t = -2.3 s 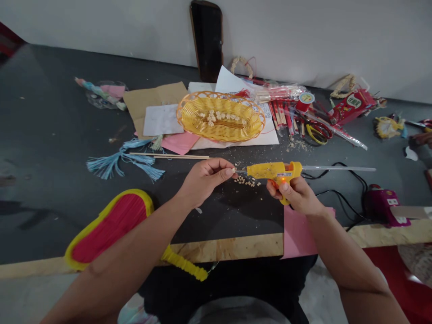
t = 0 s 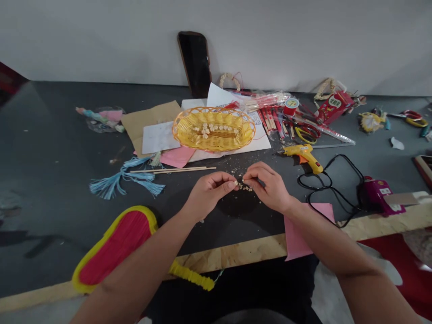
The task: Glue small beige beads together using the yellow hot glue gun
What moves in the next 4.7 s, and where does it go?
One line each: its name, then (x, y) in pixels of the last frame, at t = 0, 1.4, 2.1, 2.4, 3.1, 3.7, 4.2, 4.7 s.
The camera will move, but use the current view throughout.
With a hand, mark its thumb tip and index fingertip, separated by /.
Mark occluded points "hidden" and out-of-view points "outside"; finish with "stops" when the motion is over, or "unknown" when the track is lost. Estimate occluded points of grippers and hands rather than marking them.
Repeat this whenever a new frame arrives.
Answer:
left hand: (239, 182)/(237, 184) (241, 188)/(238, 191) (240, 186)/(237, 189) (241, 190)/(238, 190) (242, 189)/(240, 191) (242, 189)/(240, 190) (243, 190)/(240, 192) (240, 185)/(240, 187)
right hand: (247, 177)/(245, 182) (242, 190)/(238, 188) (240, 193)/(238, 185) (240, 192)/(238, 189) (242, 191)/(237, 188) (243, 191)/(238, 189) (243, 191)/(236, 190) (253, 179)/(246, 181)

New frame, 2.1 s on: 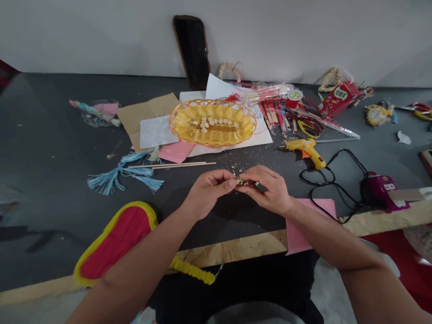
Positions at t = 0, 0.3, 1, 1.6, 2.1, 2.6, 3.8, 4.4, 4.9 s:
right hand: (239, 189)/(238, 181) (240, 188)/(237, 185) (242, 187)/(236, 183) (243, 187)/(238, 185) (243, 187)/(236, 186) (253, 175)/(246, 177) (244, 185)/(237, 183) (245, 186)/(239, 185) (242, 185)/(241, 183)

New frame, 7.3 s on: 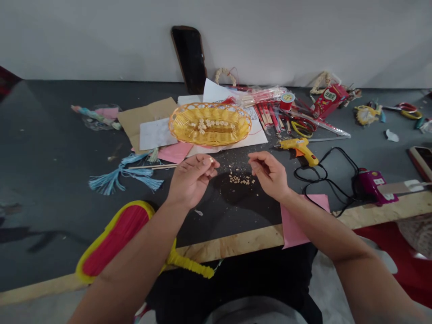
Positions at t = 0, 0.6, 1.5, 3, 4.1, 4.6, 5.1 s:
yellow hot glue gun: (298, 147) (298, 147) (298, 146) (263, 165) stops
small beige bead cluster: (211, 159) (220, 168) (224, 170) stops
left hand: (215, 161)/(213, 163) (222, 171)/(221, 169) (225, 173)/(222, 171) (224, 168)/(221, 171) stops
right hand: (253, 163)/(248, 158) (277, 166)/(271, 165) (306, 157)/(306, 155) (268, 175)/(260, 178) (266, 178)/(262, 186) stops

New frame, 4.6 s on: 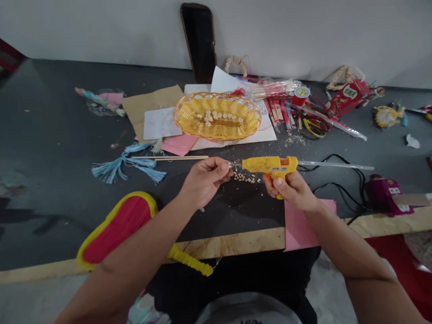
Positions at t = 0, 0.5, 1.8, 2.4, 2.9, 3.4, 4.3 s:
yellow hot glue gun: (273, 167) (272, 167) (283, 156) (306, 151) stops
small beige bead cluster: (229, 165) (230, 164) (222, 156) (225, 159) (225, 159) (222, 158) (232, 166)
left hand: (232, 167)/(227, 169) (232, 166)/(226, 168) (225, 159)/(218, 160) (228, 161)/(224, 162) (227, 161)/(224, 161) (225, 160)/(223, 160) (234, 168)/(230, 168)
right hand: (275, 179)/(269, 187) (274, 180)/(267, 186) (289, 160)/(282, 163) (310, 151)/(310, 151) (250, 170)/(241, 171) (241, 172)/(236, 174) (246, 168)/(241, 172)

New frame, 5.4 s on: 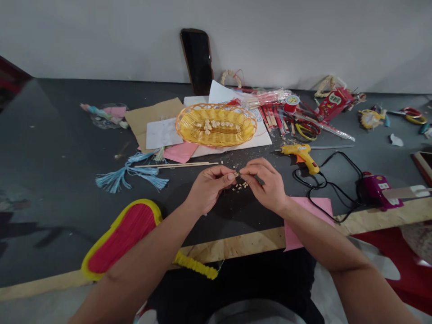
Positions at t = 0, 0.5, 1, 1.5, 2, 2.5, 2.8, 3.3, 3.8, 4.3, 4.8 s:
left hand: (239, 176)/(235, 178) (240, 180)/(237, 180) (240, 181)/(237, 183) (242, 184)/(238, 186) (242, 183)/(237, 185) (242, 183)/(235, 187) (240, 180)/(238, 180) stops
right hand: (244, 173)/(240, 175) (242, 177)/(240, 179) (243, 177)/(241, 180) (242, 180)/(240, 181) (245, 177)/(240, 179) (239, 188)/(234, 183) (240, 183)/(239, 179) stops

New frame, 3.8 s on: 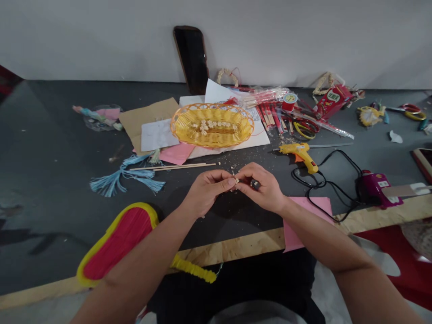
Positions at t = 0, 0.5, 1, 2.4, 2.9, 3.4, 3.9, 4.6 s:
right hand: (237, 184)/(236, 182) (236, 186)/(235, 182) (237, 184)/(234, 181) (238, 184)/(233, 179) (237, 184)/(235, 181) (240, 183)/(233, 177) (240, 183)/(233, 179) (248, 171)/(243, 171)

